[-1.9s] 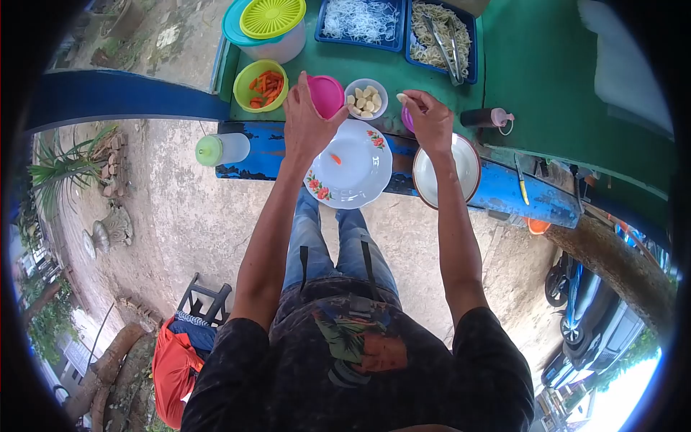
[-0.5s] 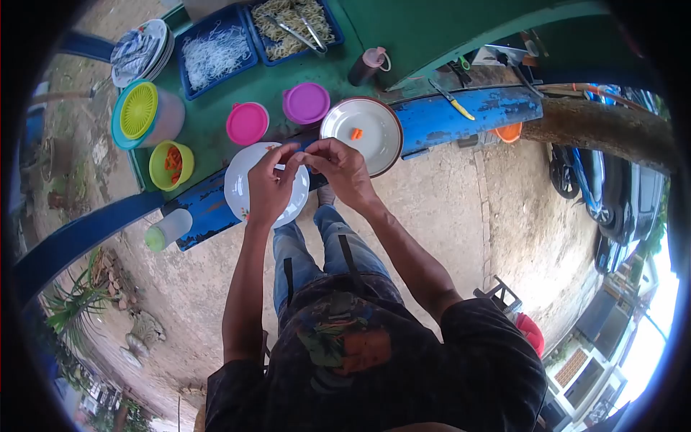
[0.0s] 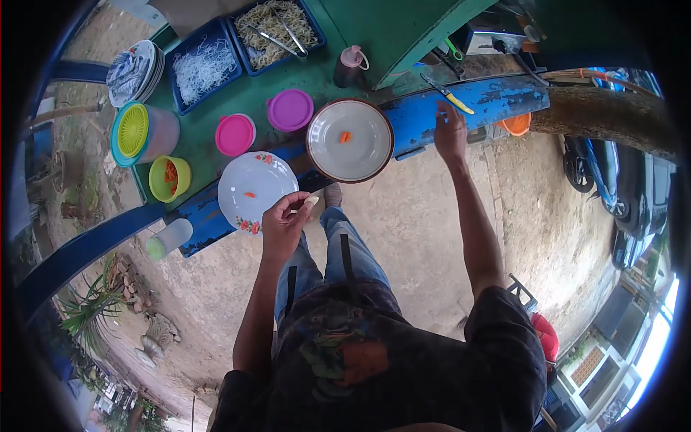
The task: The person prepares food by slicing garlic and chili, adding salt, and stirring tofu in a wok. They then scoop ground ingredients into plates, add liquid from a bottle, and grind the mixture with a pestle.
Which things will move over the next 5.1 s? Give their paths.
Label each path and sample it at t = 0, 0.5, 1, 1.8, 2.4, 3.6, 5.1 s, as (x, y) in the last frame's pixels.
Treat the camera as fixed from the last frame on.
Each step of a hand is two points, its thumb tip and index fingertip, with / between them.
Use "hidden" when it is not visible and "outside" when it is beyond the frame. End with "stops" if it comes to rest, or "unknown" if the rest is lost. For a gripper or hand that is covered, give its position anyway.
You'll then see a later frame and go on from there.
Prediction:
peeled garlic clove: (311, 201) (259, 199) (264, 189) (264, 187) (263, 190) (346, 144) (346, 144)
yellow-handled knife: (450, 96) (452, 138) (280, 196) (280, 199) (292, 203) (426, 100) (422, 108)
left hand: (309, 204)/(308, 196) (257, 200)/(256, 198) (256, 194)/(256, 193) (258, 194)/(257, 193) (262, 197)/(254, 192) (308, 205)/(297, 192) (163, 122)/(116, 143)
right hand: (440, 115)/(439, 103) (446, 152)/(451, 147) (288, 208)/(291, 200) (286, 209)/(290, 205) (300, 215)/(301, 208) (422, 115)/(430, 105) (267, 131)/(269, 86)

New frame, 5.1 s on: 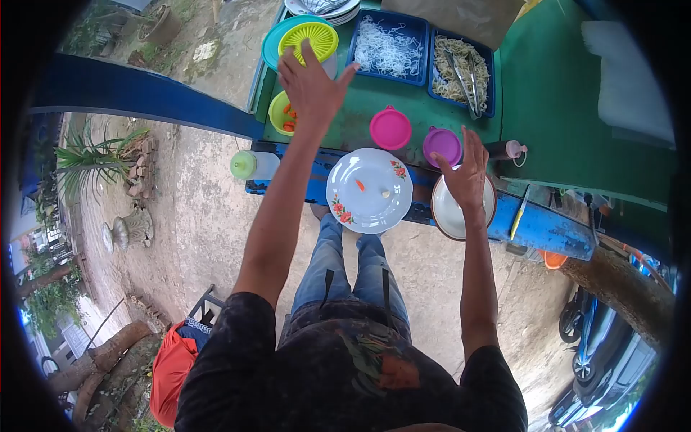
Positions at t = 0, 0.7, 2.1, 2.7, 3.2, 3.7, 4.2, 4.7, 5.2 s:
yellow-green ribbed lid: (308, 42) (298, 114) (290, 112) stops
purple round lid: (442, 146) (454, 136) (462, 126) stops
purple salt container: (439, 151) (439, 151) (440, 147) (428, 172) (415, 194) (415, 199) (407, 196) (408, 199) (417, 209)
small metal spoon: hidden hidden (444, 151) (431, 173) (405, 199) (403, 199) (473, 209) (469, 201) (411, 206)
left hand: (362, 69)/(301, 39) (327, 126)/(278, 105) (436, 154)/(426, 154) (421, 188)/(409, 165) (404, 219)/(392, 193) (406, 222)/(392, 197) (398, 215)/(389, 191) (400, 218)/(391, 193) (409, 230)/(397, 206)
right hand: (436, 156)/(465, 128) (441, 147)/(467, 120) (451, 150)/(455, 147) (447, 186)/(452, 180) (420, 212)/(419, 209) (420, 213)/(421, 206) (485, 219)/(484, 216) (477, 210)/(479, 209) (429, 223)/(430, 218)

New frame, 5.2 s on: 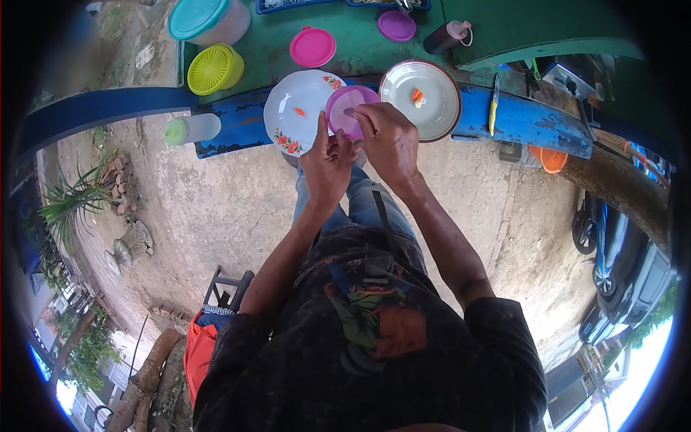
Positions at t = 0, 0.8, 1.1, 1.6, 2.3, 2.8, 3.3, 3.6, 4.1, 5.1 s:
purple round lid: (396, 26) (396, 26) (396, 26) (396, 26) (396, 26) (396, 26) (396, 26) (396, 26) (396, 26) (384, 32)
purple salt container: (352, 111) (344, 114) (340, 115) (273, 132) (276, 135) (364, 74) (371, 39) (372, 40) stops
small metal spoon: (351, 112) (342, 121) (336, 120) (338, 105) (326, 102) (367, 81) (384, 34) (384, 34) (384, 34) hidden
left hand: (345, 133)/(326, 113) (337, 137)/(319, 114) (332, 137)/(314, 113) (270, 151)/(255, 138) (271, 154)/(258, 141) (352, 87)/(351, 78) (366, 49)/(363, 47) (367, 48)/(362, 49) (372, 100)/(362, 104) (413, 33)/(389, 9)
right hand: (362, 118)/(362, 112) (347, 121)/(347, 118) (337, 120)/(337, 116) (336, 105)/(339, 102) (323, 109)/(323, 102) (381, 101)/(383, 95) (459, 128)/(466, 116) (480, 169)/(483, 161) (546, 142)/(545, 135) (561, 163)/(557, 157)

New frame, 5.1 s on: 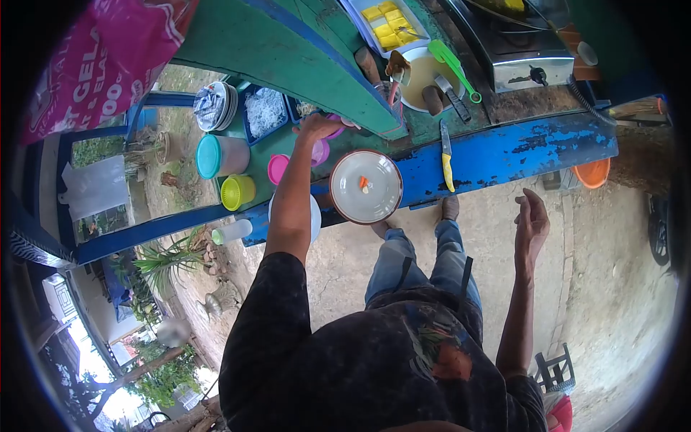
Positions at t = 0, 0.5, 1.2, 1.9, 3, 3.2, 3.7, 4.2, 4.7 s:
purple round lid: (334, 130) (319, 136) (316, 140) (313, 148) stops
long metal spatula: (499, 13) (499, 13) (522, 6) (538, 2) (556, 0) (549, 1) outside outside (566, 3)
yellow fried tofu pieces: (512, 4) (512, 4) (512, 4) (512, 4) outside stops
left hand: (347, 125)/(328, 109) (329, 150)/(303, 131) (328, 159)/(297, 142) (375, 289)/(369, 294) (380, 294)/(379, 294) (381, 293)/(379, 293) (373, 283)/(372, 282) (377, 290)/(377, 290) (375, 285)/(374, 285)
right hand: (526, 199)/(526, 190) (489, 195)/(489, 185) (491, 165)/(489, 154) (562, 40)/(563, 23) unknown

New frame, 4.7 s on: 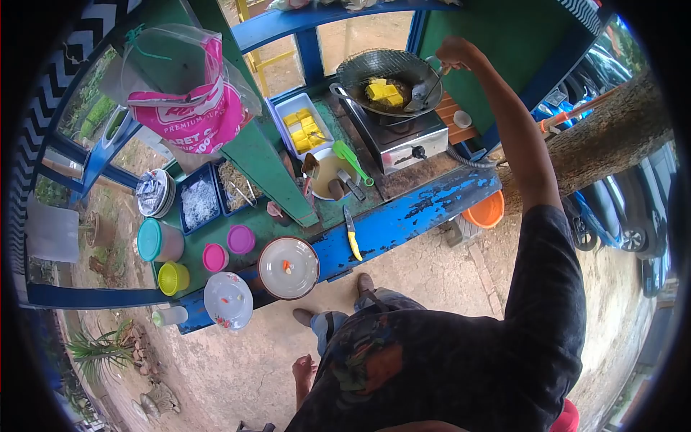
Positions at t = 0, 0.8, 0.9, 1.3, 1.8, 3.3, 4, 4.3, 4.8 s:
long metal spatula: (429, 91) (421, 90) (423, 90) (405, 88) (396, 99) (430, 98) (428, 99) (399, 100) (409, 101)
right hand: (442, 60)/(450, 65) (455, 77)/(454, 79) (453, 79)/(451, 76) (446, 96)/(439, 90) (435, 120)/(430, 114) (467, 108)/(471, 115) (470, 98)/(472, 103) (428, 94)/(429, 92) (428, 98)/(431, 94)

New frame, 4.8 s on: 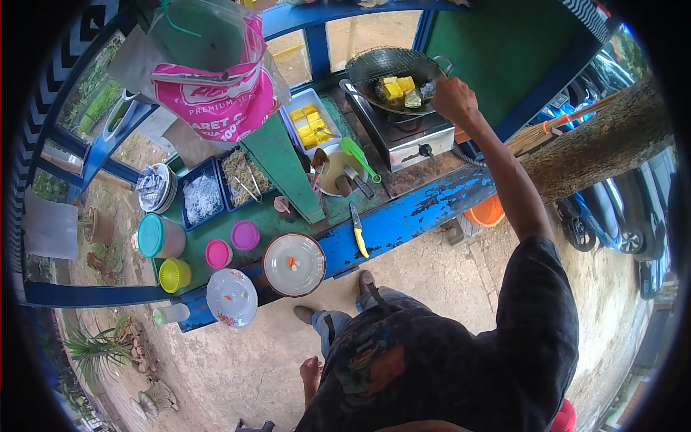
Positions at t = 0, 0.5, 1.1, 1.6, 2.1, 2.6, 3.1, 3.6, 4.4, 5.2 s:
long metal spatula: (421, 99) (419, 97) (413, 101) (415, 102) (426, 99) (433, 93) (414, 111) hidden hidden hidden
white floral plate: (232, 298) (232, 298) (232, 298) (232, 298) (232, 298) (232, 298) (232, 298) (232, 298) (217, 300) (208, 302)
left hand: (320, 358)/(319, 359) (318, 358)/(318, 360) (318, 357)/(317, 358) (314, 356)/(314, 357) (314, 357)/(314, 359) (317, 361)/(321, 362) (317, 361)/(319, 363) (272, 343)/(274, 342) (215, 321)/(220, 319) (181, 314)/(177, 318)
right hand: (440, 98)/(443, 94) (434, 78)/(438, 79) (435, 121)/(442, 126) (442, 132)/(446, 131) (449, 123)/(456, 129) (443, 122)/(446, 110) (426, 127)/(440, 113) (322, 260)/(325, 253) (297, 290)/(309, 282) (156, 253)/(147, 251)

